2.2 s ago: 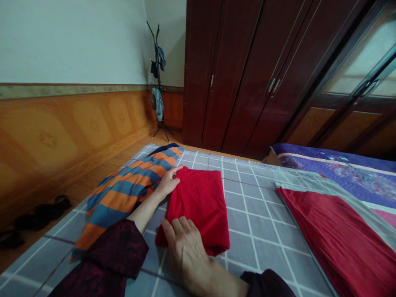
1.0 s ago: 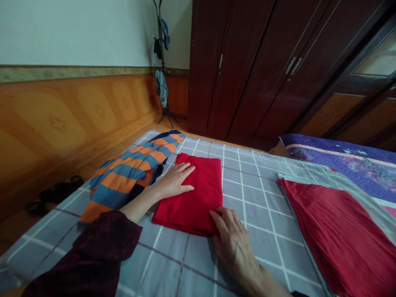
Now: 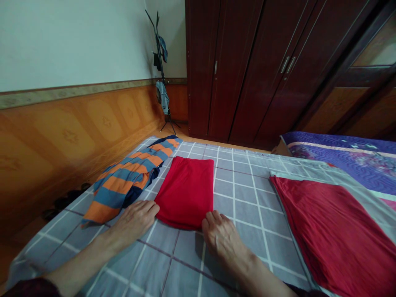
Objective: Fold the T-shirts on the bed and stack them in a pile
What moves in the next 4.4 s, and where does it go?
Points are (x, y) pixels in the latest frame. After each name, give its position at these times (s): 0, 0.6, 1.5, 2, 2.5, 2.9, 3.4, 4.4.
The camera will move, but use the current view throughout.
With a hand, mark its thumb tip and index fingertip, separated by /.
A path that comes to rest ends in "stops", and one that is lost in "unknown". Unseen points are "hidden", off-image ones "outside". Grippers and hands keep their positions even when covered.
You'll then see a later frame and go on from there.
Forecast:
folded red T-shirt: (189, 190) (193, 209) (193, 210) (193, 211) (193, 211) (194, 213) (194, 214) (199, 215)
left hand: (148, 214)/(157, 216) (233, 228)/(238, 204) (174, 172)/(175, 164) (186, 181)/(188, 168) (195, 182)/(193, 170) (215, 188)/(217, 174) (188, 190)/(185, 175) (175, 256)/(185, 224)
right hand: (213, 229)/(205, 233) (203, 260)/(197, 238) (204, 249)/(196, 235) (205, 248)/(195, 235) (207, 246)/(197, 235) (206, 261)/(197, 236) (208, 282)/(199, 238) outside/(197, 257)

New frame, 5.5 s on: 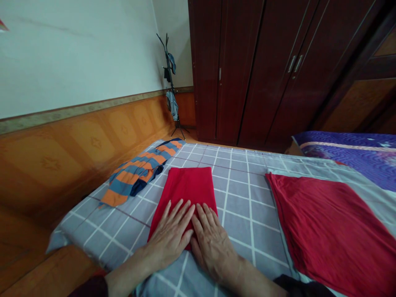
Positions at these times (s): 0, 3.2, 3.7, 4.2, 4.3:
folded red T-shirt: (187, 200) (191, 190) (191, 189) (236, 194) (243, 195)
left hand: (188, 231)/(195, 207) (190, 171)/(185, 171) (188, 175)/(186, 174) (211, 174)/(210, 171) (215, 174)/(215, 171)

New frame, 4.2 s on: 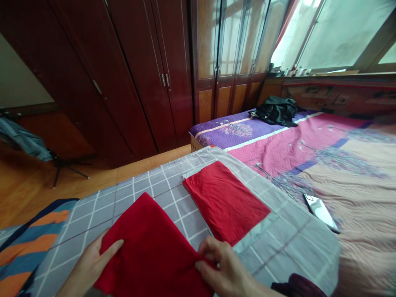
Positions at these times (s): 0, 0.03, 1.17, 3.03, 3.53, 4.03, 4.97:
folded red T-shirt: (155, 254) (161, 251) (235, 197) (206, 185) (138, 196) stops
orange and blue striped T-shirt: (28, 252) (28, 252) (28, 252) (28, 252) (28, 252) outside outside
left hand: (125, 236)/(127, 225) (131, 232)/(132, 220) (203, 173)/(204, 167) (203, 183)/(194, 173) (63, 271)/(54, 251) outside outside
right hand: (193, 268)/(200, 266) (199, 260)/(206, 259) (259, 196)/(258, 198) unknown

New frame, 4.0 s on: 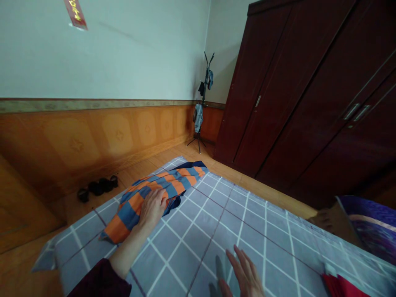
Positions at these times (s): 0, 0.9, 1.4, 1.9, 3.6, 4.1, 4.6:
orange and blue striped T-shirt: (148, 195) (192, 212) (191, 232) (201, 231) (225, 256) (227, 263) (218, 262)
left hand: (164, 197)/(167, 191) (178, 208)/(178, 201) unknown
right hand: (219, 271)/(222, 250) (215, 260)/(218, 242) (227, 252)/(228, 239) (228, 252)/(225, 241) (258, 248)/(252, 256) unknown

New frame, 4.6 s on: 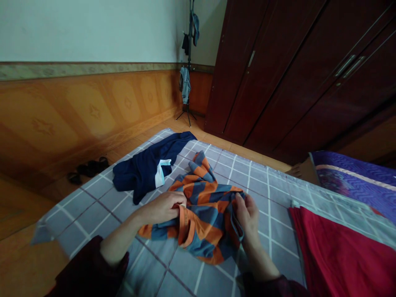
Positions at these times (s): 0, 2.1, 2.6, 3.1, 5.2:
orange and blue striped T-shirt: (201, 210) (366, 169) hidden (290, 215) (228, 224)

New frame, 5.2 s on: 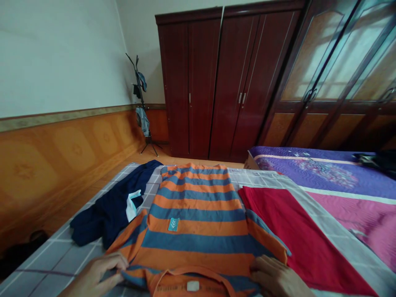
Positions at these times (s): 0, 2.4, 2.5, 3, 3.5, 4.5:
left hand: (126, 272)/(123, 277) (163, 170)/(161, 171) (159, 169)/(157, 170) (160, 170)/(158, 170) (160, 170)/(158, 170) (157, 162)/(154, 162)

